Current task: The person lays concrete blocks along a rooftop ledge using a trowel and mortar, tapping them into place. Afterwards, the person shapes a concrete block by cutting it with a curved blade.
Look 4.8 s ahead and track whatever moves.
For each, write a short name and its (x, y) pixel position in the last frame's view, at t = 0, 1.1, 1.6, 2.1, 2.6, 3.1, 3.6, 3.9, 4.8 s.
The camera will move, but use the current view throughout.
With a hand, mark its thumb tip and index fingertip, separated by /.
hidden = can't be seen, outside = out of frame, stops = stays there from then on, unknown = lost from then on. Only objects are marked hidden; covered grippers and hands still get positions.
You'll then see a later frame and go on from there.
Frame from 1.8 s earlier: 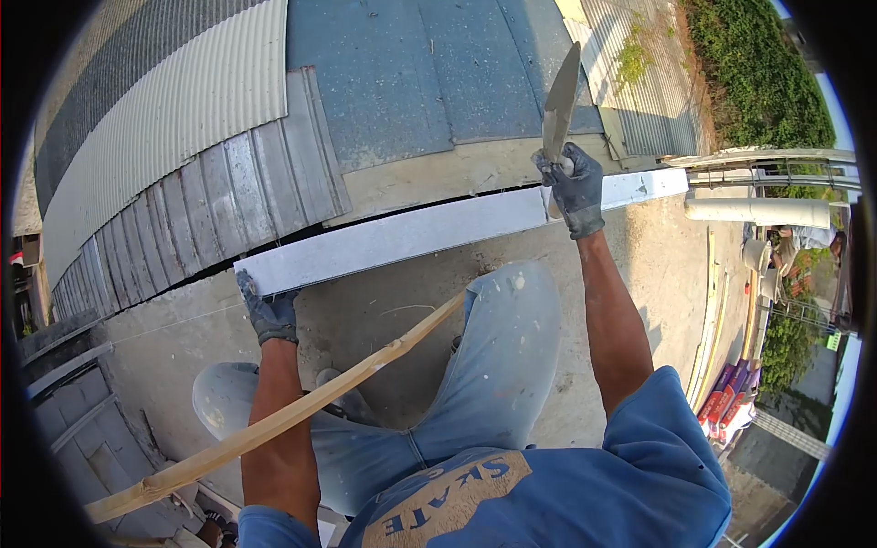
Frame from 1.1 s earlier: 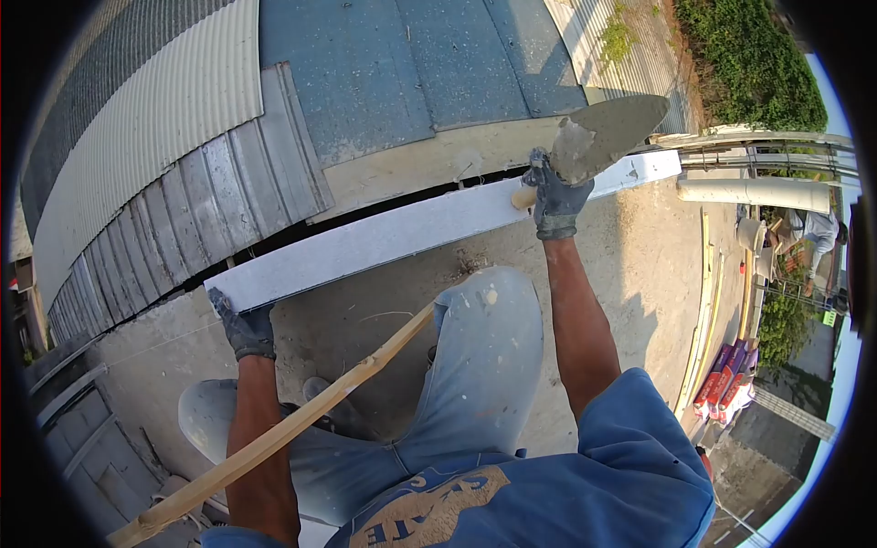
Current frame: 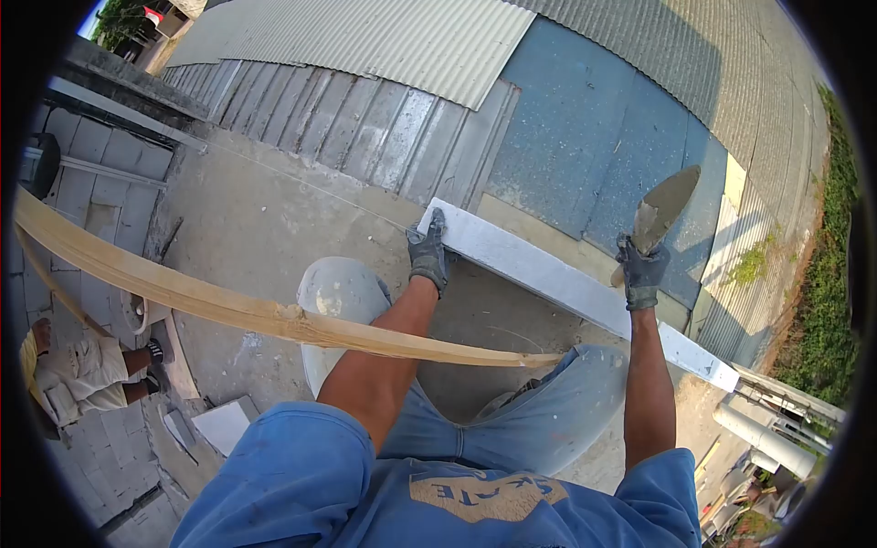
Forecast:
steel trowel with wooden handle: (651, 223) (439, 120) (314, 165) (331, 158) (347, 164) (365, 126) (469, 167) (475, 153) (544, 173)
long white concrete block: (537, 270) (520, 259) (518, 255) (517, 258) (513, 257) (512, 252) (513, 267) (560, 276) (550, 280)
left hand: (439, 211)/(430, 216) (434, 214)/(427, 220) (442, 220)/(423, 231) (440, 225)/(415, 238) (439, 225)/(412, 231) (445, 223)/(421, 228) (439, 222)/(427, 223) stops
right hand: (625, 237)/(629, 239) (441, 157)/(449, 159) (323, 184)/(335, 184) (340, 176)/(351, 177) (361, 185)/(371, 189) (364, 167)/(367, 168) (450, 190)/(449, 190) (456, 195)/(453, 199) (544, 223)/(547, 226)

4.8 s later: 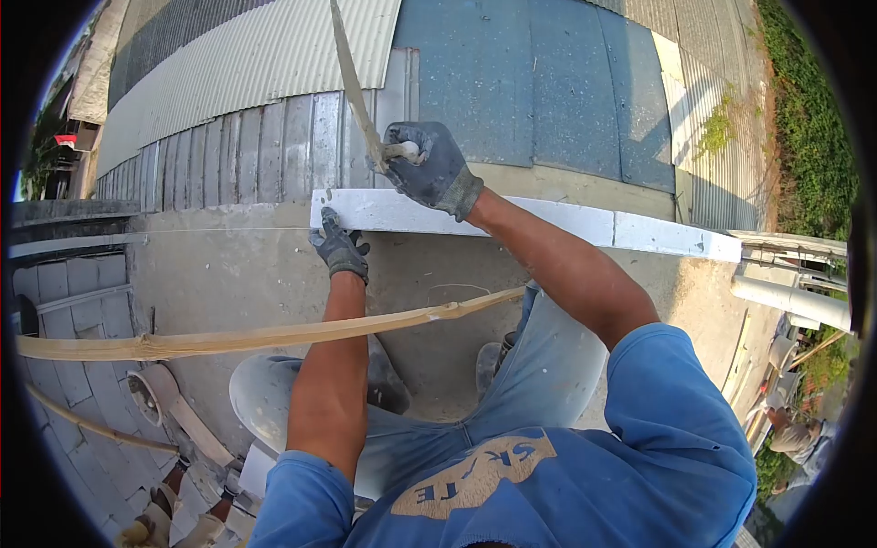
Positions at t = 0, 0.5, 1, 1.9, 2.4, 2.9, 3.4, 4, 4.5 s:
steel trowel with wooden handle: (363, 116) (552, 134) (606, 155) (641, 227) (627, 230) (627, 237) (669, 253) (673, 280) (667, 257)
left hand: (327, 206)/(324, 216) (330, 207)/(335, 210) (325, 208)/(339, 206) (324, 209)/(340, 209) (325, 210)/(339, 209) (325, 209)/(334, 209) (351, 212)/(366, 229) (364, 221)/(377, 233) (456, 206)/(451, 209)
right hand: (389, 164)/(395, 165) (555, 167)/(560, 171) (597, 183)/(599, 185) (617, 272)/(633, 256) (608, 279)/(625, 261) (618, 285)/(633, 265) (640, 297)/(658, 283) (641, 310)/(654, 303) (647, 299)/(660, 287)

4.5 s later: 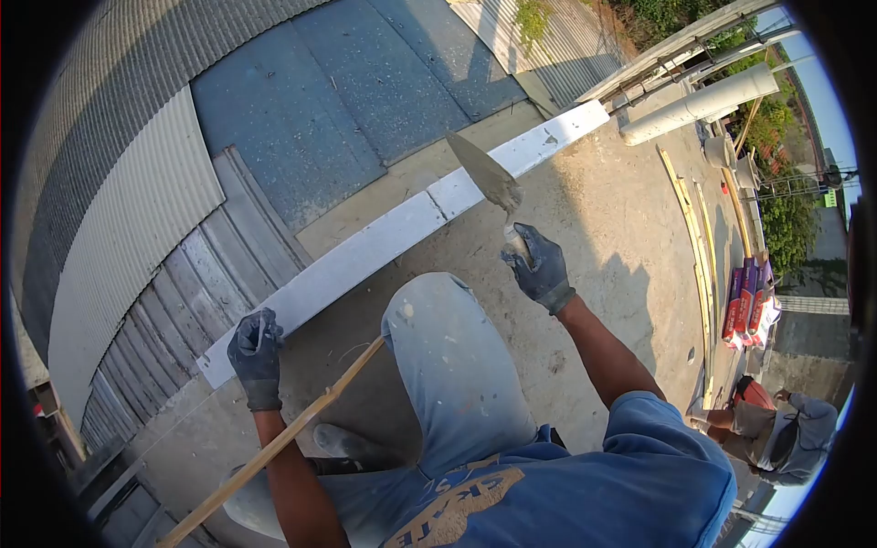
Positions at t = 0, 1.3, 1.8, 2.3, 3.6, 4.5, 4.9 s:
steel trowel with wooden handle: (500, 195) (447, 206) (417, 202) (468, 210) (473, 276) (486, 313) (470, 299)
left hand: (269, 318)/(270, 320) (291, 303)/(278, 290) (292, 302)/(273, 292) (235, 358)/(218, 347) (442, 195)/(426, 198) stops
right hand: (508, 250)/(516, 227) (486, 231)/(479, 207) (443, 243)/(441, 225) (494, 267)/(495, 255) (464, 279)/(448, 282) (481, 275)/(474, 282) (461, 264)/(453, 272)

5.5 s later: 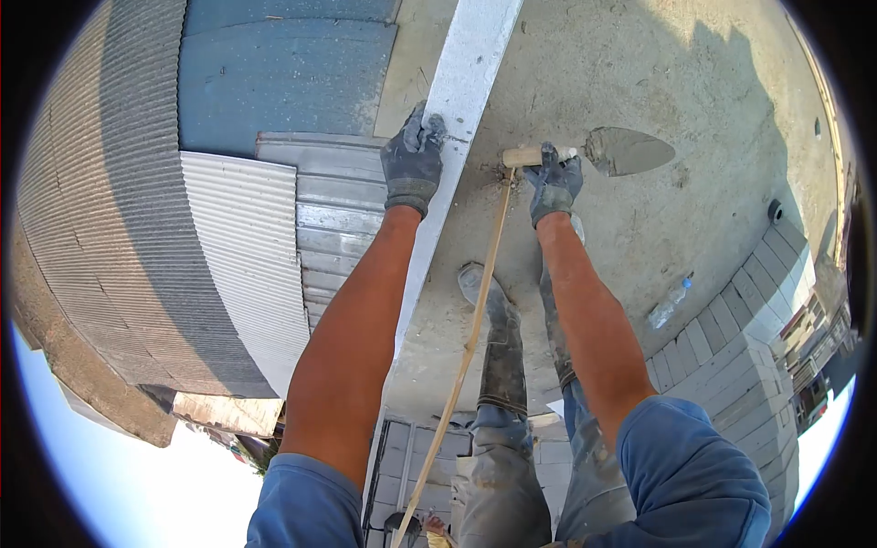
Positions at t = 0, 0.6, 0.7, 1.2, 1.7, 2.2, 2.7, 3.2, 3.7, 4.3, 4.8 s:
steel trowel with wooden handle: (600, 151) (568, 194) (556, 193) (504, 164) (366, 73) (373, 110) (381, 127) (386, 94) (359, 73) (382, 103) (376, 114)
left hand: (433, 120)/(424, 109) (434, 120)/(424, 106) (434, 117)/(422, 104) (412, 225)/(377, 206) (416, 236)/(392, 218) stops
right hand: (545, 146)/(554, 149) (514, 238)/(528, 226) (508, 250)/(523, 236) (557, 209)/(553, 190) (451, 53)/(386, 43) (374, 82)/(374, 79) (393, 95)/(390, 96) (417, 49)/(403, 58) (381, 22)/(364, 26) (356, 86)/(374, 65) (348, 92)/(364, 66)

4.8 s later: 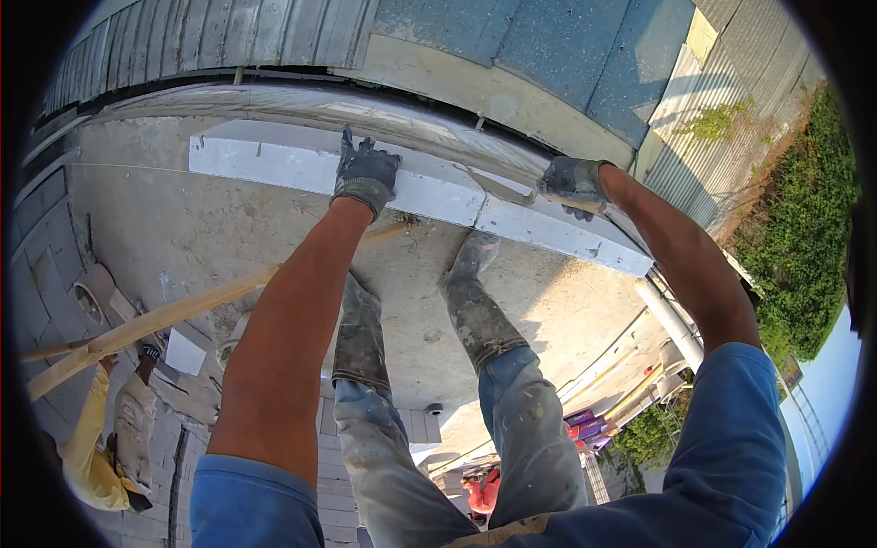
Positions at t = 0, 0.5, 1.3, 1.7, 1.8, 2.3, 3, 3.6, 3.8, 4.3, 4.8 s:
steel trowel with wooden handle: (523, 192) (497, 176) (578, 215) (326, 176) (285, 170) (188, 173) (221, 45) (279, 20) (257, 31) (257, 47) (267, 36)
left hand: (386, 188)/(396, 159) (385, 190)/(394, 161) (391, 187)/(384, 164) (380, 376)/(375, 363) (383, 371)/(380, 360) (364, 350)/(367, 337) (385, 340)/(383, 325) (227, 156)/(232, 189) (222, 162)/(244, 175) (230, 155)/(250, 169) (239, 155)/(248, 170)
right hand: (548, 183)/(562, 198) (508, 166)/(522, 178) (605, 246)/(611, 232) (353, 227)/(360, 207) (311, 211)/(316, 189) (223, 196)/(220, 174) (220, 70)/(228, 65) (261, 45)/(270, 48) (243, 55)/(252, 58) (241, 76)/(252, 74) (244, 67)/(257, 65)

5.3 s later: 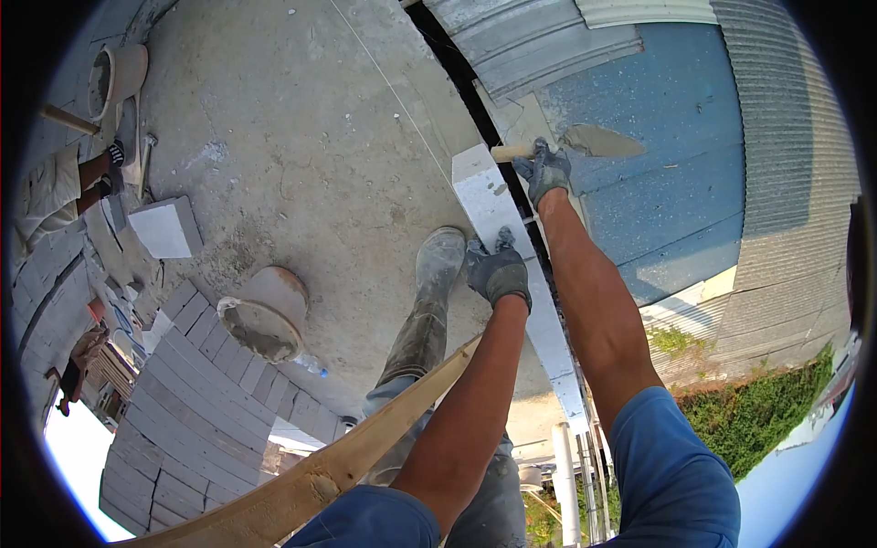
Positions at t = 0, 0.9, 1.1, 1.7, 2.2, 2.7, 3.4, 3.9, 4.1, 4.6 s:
steel trowel with wooden handle: (575, 140) (607, 175) (613, 168) (586, 153) (611, 355) (583, 489) hidden hidden hidden hidden
left hand: (502, 227)/(490, 238) (501, 234)/(472, 221) (501, 236)/(477, 227) (491, 225)/(474, 227) (486, 481)/(494, 451) (384, 515)/(384, 512) (270, 527)/(268, 521) (379, 539)/(384, 535) (400, 537)/(405, 533) (346, 537)/(348, 534)
right hand: (546, 137)/(552, 143) (572, 171)/(572, 175) (572, 152)/(574, 156) (583, 216)/(586, 206) (599, 381)/(607, 379) (576, 492)/(579, 491) outside (353, 547)/(363, 546) (361, 546)/(371, 546) (339, 544)/(345, 543)

